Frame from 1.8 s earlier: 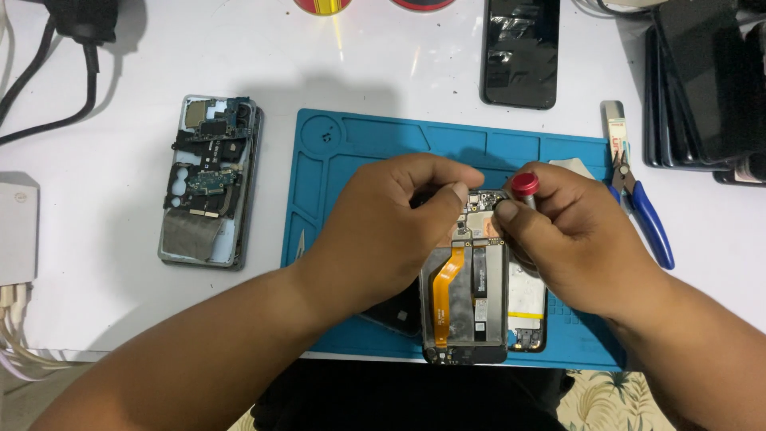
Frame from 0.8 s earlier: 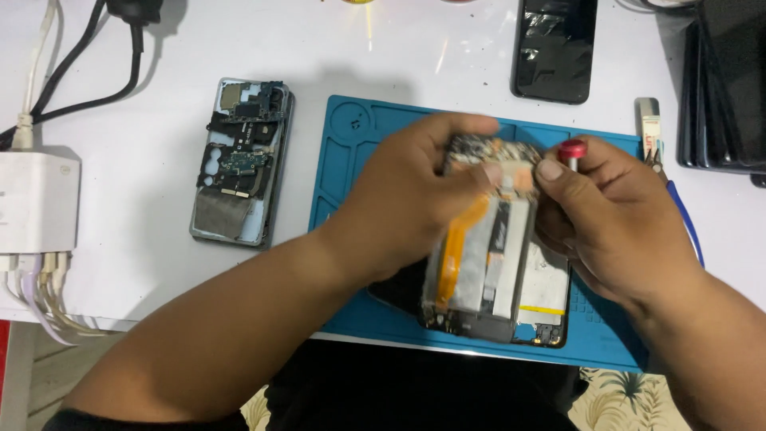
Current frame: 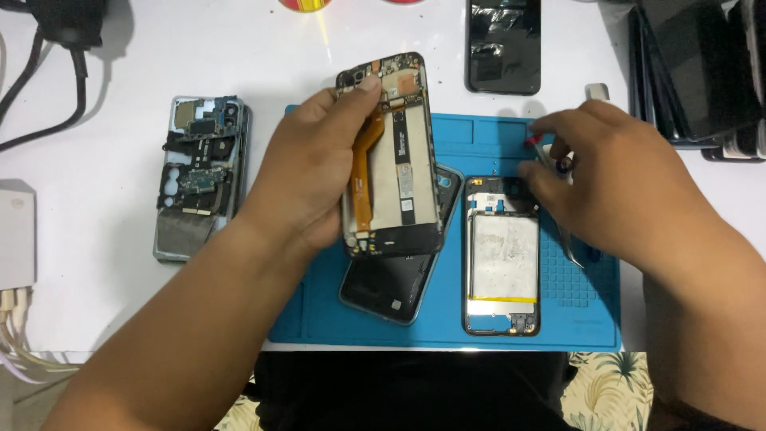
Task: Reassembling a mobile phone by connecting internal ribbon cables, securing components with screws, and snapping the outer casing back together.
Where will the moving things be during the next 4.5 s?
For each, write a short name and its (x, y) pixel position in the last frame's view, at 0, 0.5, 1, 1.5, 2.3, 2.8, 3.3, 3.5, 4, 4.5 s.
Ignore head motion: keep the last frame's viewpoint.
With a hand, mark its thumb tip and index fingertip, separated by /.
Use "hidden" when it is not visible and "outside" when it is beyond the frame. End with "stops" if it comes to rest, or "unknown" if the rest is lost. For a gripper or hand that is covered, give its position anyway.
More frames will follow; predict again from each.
phone body with exposed circuit board: (390, 156) (403, 166) (414, 166) (441, 180) (453, 181) (447, 187) (441, 190) (440, 192) (426, 175) (364, 118)
red-capped screwdriver: (542, 156) (535, 142) stops
silver battery with yellow strip: (504, 257) (498, 257) (541, 206) (466, 189) (444, 197) (434, 203) (420, 207) (416, 211) (399, 196) (360, 134)
left hand: (376, 83)/(383, 100) (374, 95)/(383, 110) (377, 97)/(389, 111) (407, 116)/(445, 111) (455, 181)/(455, 123) (450, 168)/(450, 133) (434, 143)/(439, 129) (435, 146)/(447, 124) (412, 128)/(423, 108) (326, 72)/(321, 67)
right hand: (529, 174)/(536, 127) (518, 296)/(510, 217) (569, 213)/(568, 186) (510, 194)/(510, 158) (482, 193)/(509, 179) (479, 201)/(496, 192) (469, 205)/(483, 127) (467, 208)/(471, 144) (469, 205)/(483, 113) (514, 148)/(507, 141)

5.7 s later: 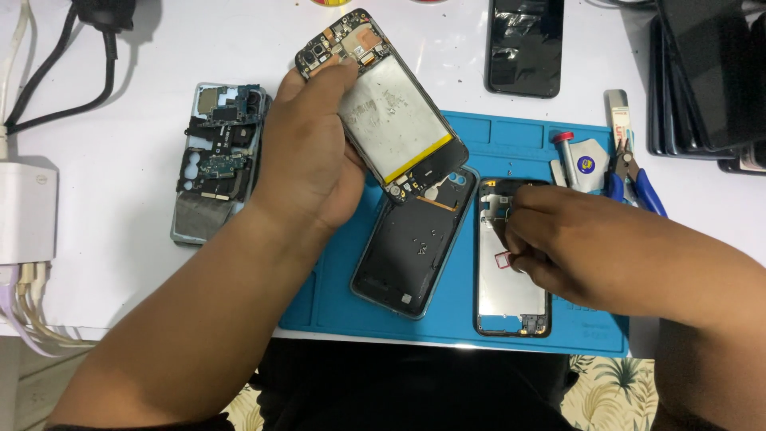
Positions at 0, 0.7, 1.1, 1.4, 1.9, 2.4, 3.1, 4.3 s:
phone body with exposed circuit board: (382, 105) (383, 109) (390, 116) (393, 118) (394, 122) (397, 127) (427, 146) (468, 231)
silver battery with yellow strip: (391, 119) (392, 121) (400, 130) (402, 131) (401, 136) (403, 141) (434, 161) hidden
black and silver phone midframe: (512, 259) (512, 259) (505, 261) (505, 261) (503, 247) (509, 260) (552, 233) (515, 238)
red SIM tray: (505, 260) (427, 216) (427, 216) (427, 216) (427, 216) (427, 216) hidden hidden
left hand: (350, 64)/(346, 61) (348, 66)/(344, 57) (359, 71)/(357, 63) (363, 72)/(361, 63) (365, 76)/(361, 71) (367, 77)/(362, 79) (408, 112)/(422, 94) (472, 143)/(539, 169)
right hand: (525, 263)/(526, 269) (521, 180)/(522, 166) (539, 189)/(543, 190) (542, 189)/(536, 192) (563, 172)/(551, 172) (587, 209)/(537, 185) (600, 166)/(577, 172) (556, 147)/(533, 140)

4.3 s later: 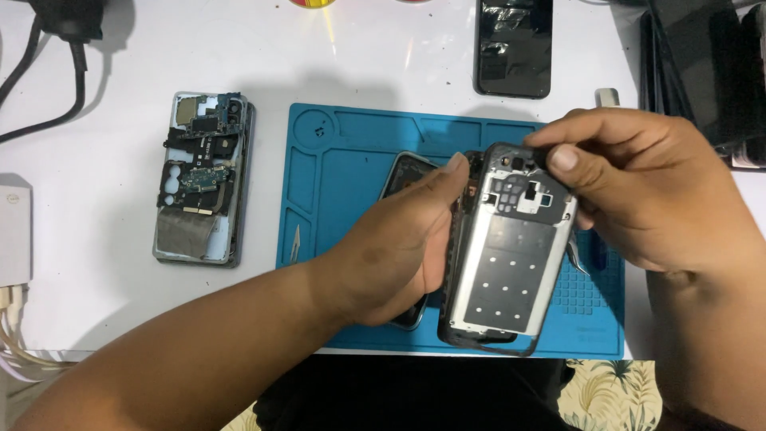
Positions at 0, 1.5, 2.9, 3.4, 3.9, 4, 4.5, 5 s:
phone body with exposed circuit board: (462, 245) (488, 256) (477, 245) (469, 241) (468, 238) (468, 238) (468, 244) (481, 247)
black and silver phone midframe: (510, 249) (491, 257) (502, 262) (500, 273) (499, 271) (498, 271) (500, 268) (487, 251)
left hand: (463, 155)/(533, 180) (488, 191)/(517, 187) (474, 154)/(454, 114) (477, 172)/(480, 187) (476, 173)/(480, 188) (475, 171)/(479, 189) (463, 150)/(504, 165) (448, 152)/(477, 137)
right hand: (550, 156)/(526, 148) (529, 151)/(516, 172) (533, 178)/(527, 144) (529, 195)/(521, 153) (531, 193)/(522, 156) (530, 194)/(522, 157) (529, 190)/(515, 155) (521, 171)/(514, 151)

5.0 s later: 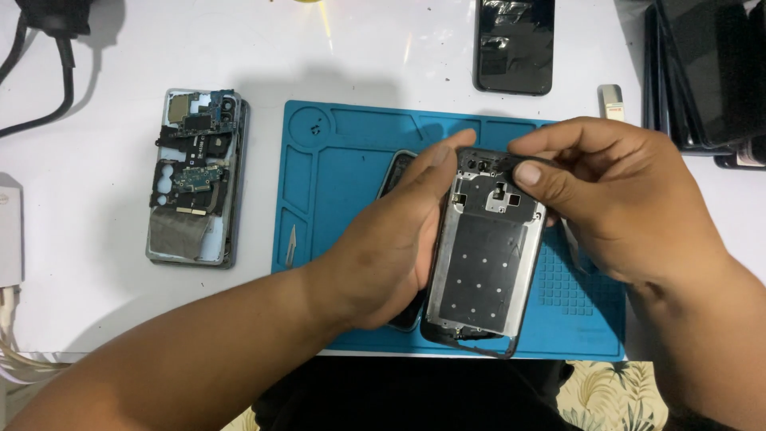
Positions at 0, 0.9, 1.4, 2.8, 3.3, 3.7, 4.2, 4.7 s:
phone body with exposed circuit board: (479, 249) (490, 260) (485, 268) (486, 249) (502, 156) (489, 112) (495, 114) (482, 117)
black and silver phone midframe: (485, 253) (492, 260) (485, 268) (486, 249) (502, 156) (489, 112) (495, 114) (482, 117)
left hand: (444, 151)/(476, 135) (491, 210)/(522, 184) (478, 180)/(495, 218) (437, 145)/(472, 183) (492, 190)/(493, 230) (494, 181)/(497, 232) (495, 190)/(496, 241) (475, 166)/(475, 152)
right hand: (521, 170)/(513, 150) (516, 165)/(516, 177) (508, 178)/(513, 187) (521, 176)/(504, 212) (551, 149)/(514, 171) (536, 170)/(540, 222) (546, 168)/(563, 226) (528, 201)/(551, 241)

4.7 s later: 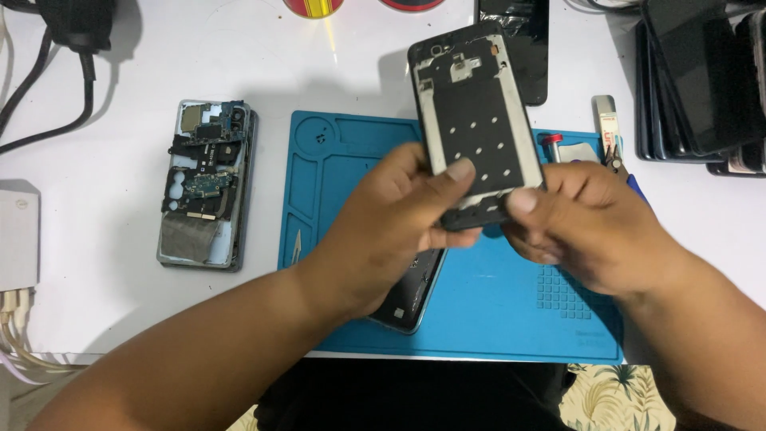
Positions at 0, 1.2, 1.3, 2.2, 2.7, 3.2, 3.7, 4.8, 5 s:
phone body with exposed circuit board: (476, 126) (472, 158) (475, 159) (517, 192) (519, 209) (556, 163) (539, 155) (458, 183) (459, 185)
black and silver phone midframe: (476, 126) (472, 158) (475, 159) (517, 192) (519, 209) (556, 163) (539, 155) (458, 183) (459, 185)
left hand: (470, 171)/(471, 159) (483, 199)/(466, 156) (487, 200)/(471, 155) (494, 223)/(491, 172) (488, 210)/(448, 254) (525, 278)/(441, 291) (536, 296)/(485, 283) (437, 146)/(461, 133) (452, 160)/(463, 134)
right hand: (520, 204)/(544, 243) (502, 231)/(521, 264) (501, 234)/(521, 266) (582, 157)/(580, 207) (578, 139)/(525, 160) (654, 116)/(578, 111) (624, 106)/(547, 115) (548, 204)/(592, 233) (557, 218)/(601, 233)

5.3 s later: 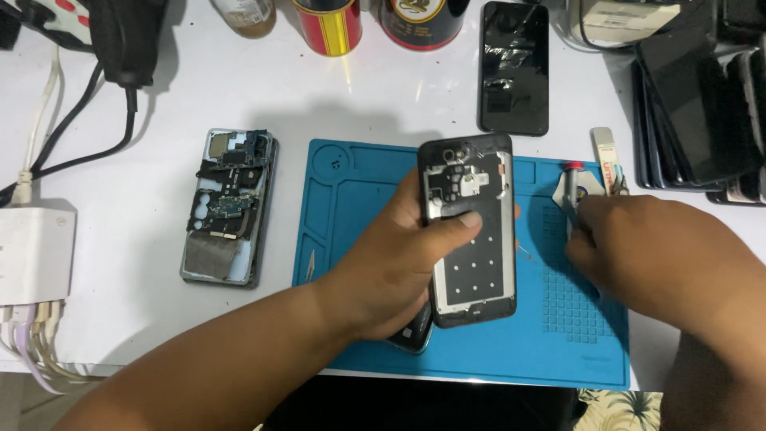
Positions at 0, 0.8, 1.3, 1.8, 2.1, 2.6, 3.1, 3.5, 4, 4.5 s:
phone body with exposed circuit board: (468, 230) (487, 306) (483, 310) (478, 320) (478, 325) (491, 328) (485, 318) (483, 316) (487, 322) (494, 320)
black and silver phone midframe: (468, 230) (487, 306) (483, 310) (478, 320) (478, 325) (491, 328) (485, 318) (483, 316) (487, 322) (494, 320)
curved metal tweezers: (572, 225) (604, 186) (599, 196) (599, 193) (601, 192) (630, 195) (628, 230) (617, 217) (611, 214) (582, 191)
left hand: (477, 215)/(479, 175) (512, 273)/(525, 252) (516, 268)/(522, 231) (513, 285)/(535, 253) (511, 296)/(533, 258) (522, 301)/(542, 262) (516, 285)/(526, 263) (514, 283)/(528, 251) (517, 289)/(535, 264) (521, 294)/(547, 271)
right hand: (576, 239)/(604, 246) (578, 206)/(608, 181) (573, 211)/(608, 188) (567, 207)/(584, 188) (565, 211)/(581, 192) (612, 211)/(619, 194) (584, 239)/(606, 221) (566, 236)/(577, 218) (572, 240)/(574, 211) (578, 196)/(573, 186)

